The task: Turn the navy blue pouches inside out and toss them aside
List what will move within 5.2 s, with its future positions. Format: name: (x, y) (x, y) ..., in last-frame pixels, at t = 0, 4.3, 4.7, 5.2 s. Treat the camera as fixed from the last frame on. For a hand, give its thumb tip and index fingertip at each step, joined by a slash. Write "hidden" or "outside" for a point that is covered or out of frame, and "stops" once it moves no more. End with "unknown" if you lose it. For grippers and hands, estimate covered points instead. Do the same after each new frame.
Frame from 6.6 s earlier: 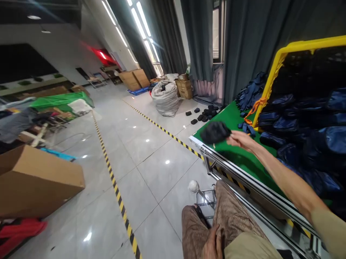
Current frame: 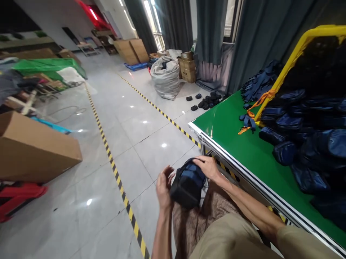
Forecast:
navy blue pouch: (331, 145) hidden (230, 167) (213, 179)
left hand: (162, 172)/(169, 168) (221, 194)/(218, 190) (213, 177)/(220, 175) (214, 185)/(216, 192)

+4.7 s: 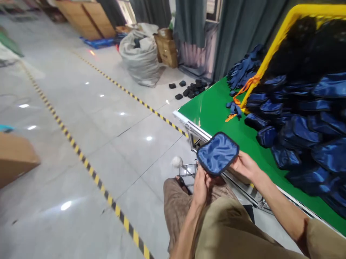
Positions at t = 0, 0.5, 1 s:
navy blue pouch: (217, 153) (202, 167) (205, 174)
left hand: (201, 166)/(208, 162) (203, 172)/(205, 179) (207, 193)/(213, 196)
right hand: (230, 150)/(231, 152) (209, 166)/(210, 166) (214, 156)/(220, 162)

